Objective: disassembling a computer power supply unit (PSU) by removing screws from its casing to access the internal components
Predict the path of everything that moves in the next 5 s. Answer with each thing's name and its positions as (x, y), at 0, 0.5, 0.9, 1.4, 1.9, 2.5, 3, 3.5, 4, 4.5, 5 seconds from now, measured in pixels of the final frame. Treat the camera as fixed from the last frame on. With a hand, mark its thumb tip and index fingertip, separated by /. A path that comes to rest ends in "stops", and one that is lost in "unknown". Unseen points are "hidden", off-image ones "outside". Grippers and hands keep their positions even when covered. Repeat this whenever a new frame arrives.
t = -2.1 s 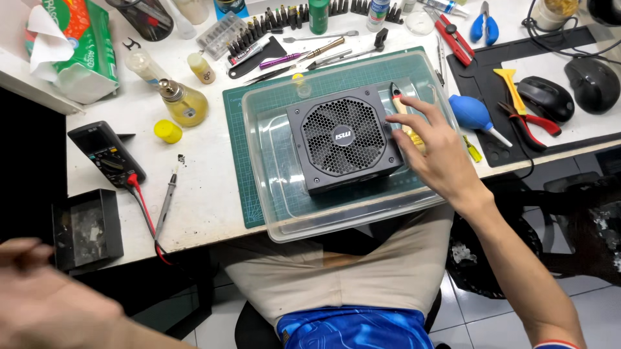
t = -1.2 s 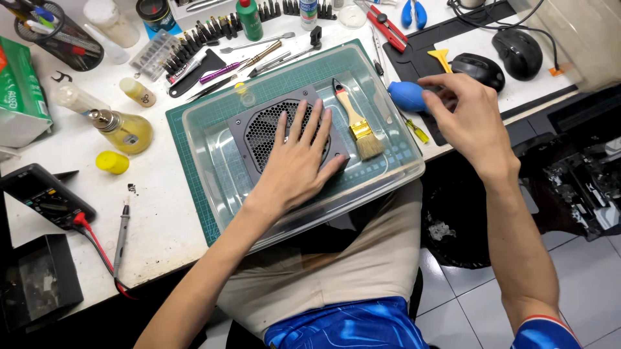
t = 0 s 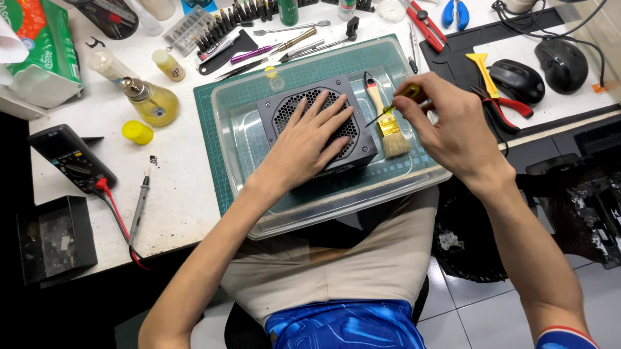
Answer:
small yellow-handled screwdriver: (398, 101) (376, 87) (479, 86) (449, 132) (450, 136) (427, 126) (385, 130) (367, 126) (377, 115) (374, 129) (373, 128)
left hand: (347, 141)/(354, 107) (355, 129)/(359, 95) (354, 135)/(362, 114) (353, 136)/(359, 111) (305, 186)/(282, 116) (299, 190)/(267, 103) (299, 192)/(267, 105) (300, 193)/(268, 105) (299, 193)/(268, 105) (322, 184)/(314, 128) (364, 148)/(372, 143)
right hand: (395, 100)/(398, 94) (374, 79)/(378, 80) (489, 84)/(488, 80) (450, 137)/(457, 135) (447, 138)/(451, 130) (428, 122)/(431, 118) (384, 133)/(391, 124) (364, 131)/(379, 124) (370, 108)/(387, 112) (362, 140)/(396, 130) (369, 146)/(406, 137)

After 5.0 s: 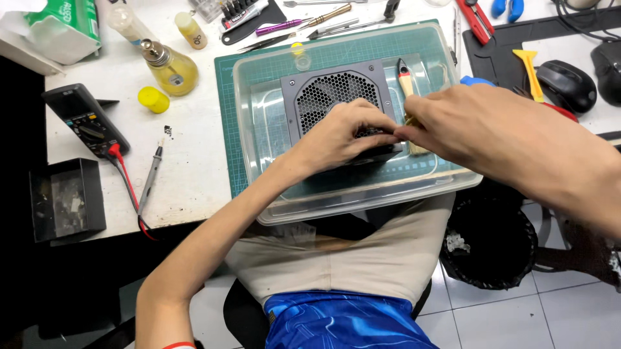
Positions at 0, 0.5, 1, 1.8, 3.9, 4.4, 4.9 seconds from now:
small yellow-handled screwdriver: (409, 121) hidden hidden (546, 141) hidden (473, 144) (473, 144)
gray multimeter probe: (151, 176) (151, 176) (151, 176) (151, 176) (143, 164) (128, 144) (132, 170)
left hand: (394, 141)/(404, 136) (393, 138)/(390, 138) (384, 138)/(384, 138) (389, 140)/(391, 92) (141, 177)/(131, 158) (138, 161)/(133, 144) (168, 137)/(158, 121)
right hand: (401, 140)/(443, 135) (448, 123)/(458, 156) (425, 126)/(429, 146) (533, 130)/(525, 133) unknown

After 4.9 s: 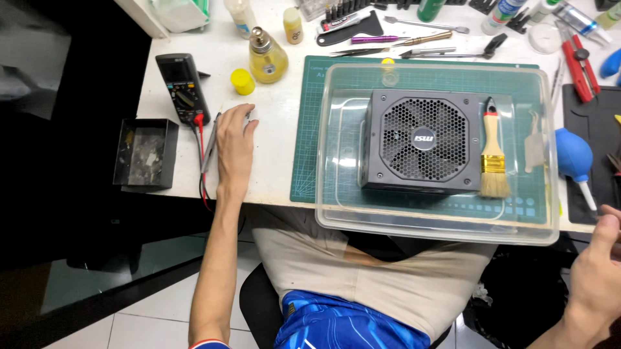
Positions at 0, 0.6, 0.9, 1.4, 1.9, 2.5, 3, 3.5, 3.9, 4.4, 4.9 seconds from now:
blue rubber air blower: (573, 156) (573, 156) (573, 156) (573, 156) (573, 156) (573, 156) (573, 156) (573, 156) (573, 156) (607, 142) (479, 73)
left hand: (255, 123)/(252, 106) (320, 128)/(319, 111) (411, 141)/(413, 109) (478, 183)/(470, 121) (429, 170)/(449, 135) (386, 130)/(373, 98) (383, 129)/(370, 102) (380, 128)/(366, 98) (383, 130)/(368, 98) (412, 155)/(412, 104) (426, 176)/(400, 107)
right hand: (611, 221)/(599, 212) (581, 210)/(585, 196) (550, 178)/(554, 165) (485, 182)/(503, 155) (491, 173)/(507, 148) (374, 188)/(391, 130) (409, 188)/(417, 131) (420, 153)/(415, 127) (465, 128)/(458, 147) (584, 149)/(620, 132) (523, 37)/(484, 51)

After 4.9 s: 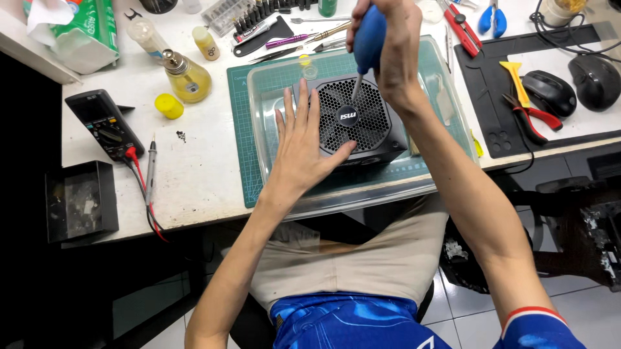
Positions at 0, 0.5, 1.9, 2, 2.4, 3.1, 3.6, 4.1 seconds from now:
blue rubber air blower: (369, 41) (343, 61) (465, 78) (469, 84) stops
long green-handled screwdriver: hidden hidden hidden hidden hidden outside outside (491, 71)
left hand: (355, 144)/(313, 87) (355, 146)/(310, 87) (385, 148)/(394, 110) (375, 146)/(380, 107) (427, 123)/(413, 87) (412, 131)/(424, 86) (401, 122)/(400, 75) (380, 64)/(391, 32)
right hand: outside/(359, 17) (341, 16)/(351, 47) (462, 82)/(476, 67) (473, 79)/(490, 64) (511, 118)/(515, 103) outside outside (472, 82)/(490, 66)

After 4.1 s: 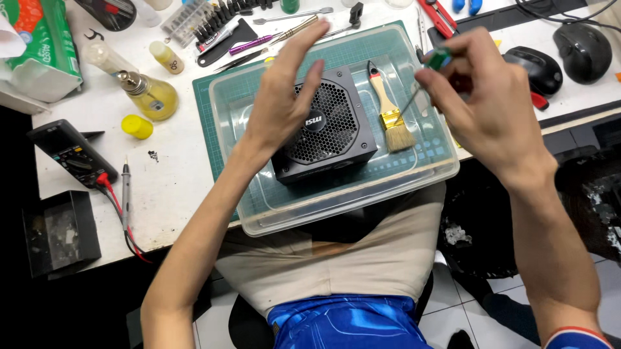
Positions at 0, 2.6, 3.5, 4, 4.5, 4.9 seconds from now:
long green-handled screwdriver: (437, 62) (343, 9) (362, 5) (374, 3) (395, 90) (399, 93)
left hand: (325, 64)/(329, 30) (351, 55)/(359, 35) (317, 60)/(309, 61) (231, 89)/(234, 85) (373, 146)/(372, 144) (377, 143)/(379, 145)
right hand: (419, 76)/(436, 57) (327, 19)/(336, 6) unknown

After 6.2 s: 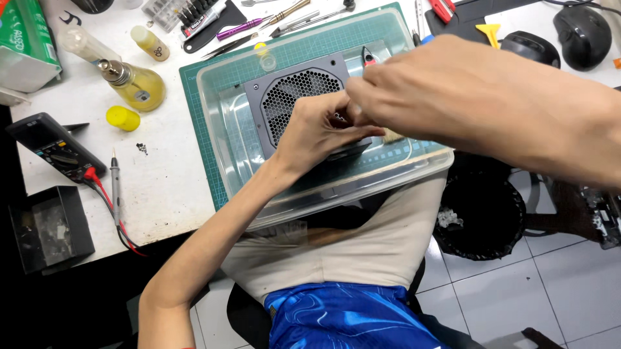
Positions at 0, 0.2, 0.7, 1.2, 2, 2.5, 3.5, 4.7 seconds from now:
long green-handled screwdriver: (380, 110) (383, 109) (390, 106) (388, 113) (363, 124) (424, 38) hidden hidden
left hand: (380, 135)/(352, 129) (371, 122)/(343, 118) (367, 126)/(379, 122) (365, 128)/(380, 128) (372, 146)/(370, 124) (263, 96)/(259, 84) (261, 148)/(268, 139) (263, 160)/(256, 167)
right hand: (416, 87)/(399, 100) (411, 95)/(382, 115) (425, 106)/(380, 116) (363, 122)/(430, 112) (405, 126)/(401, 117) (439, 57)/(420, 34) (272, 147)/(287, 129) (268, 152)/(276, 139)

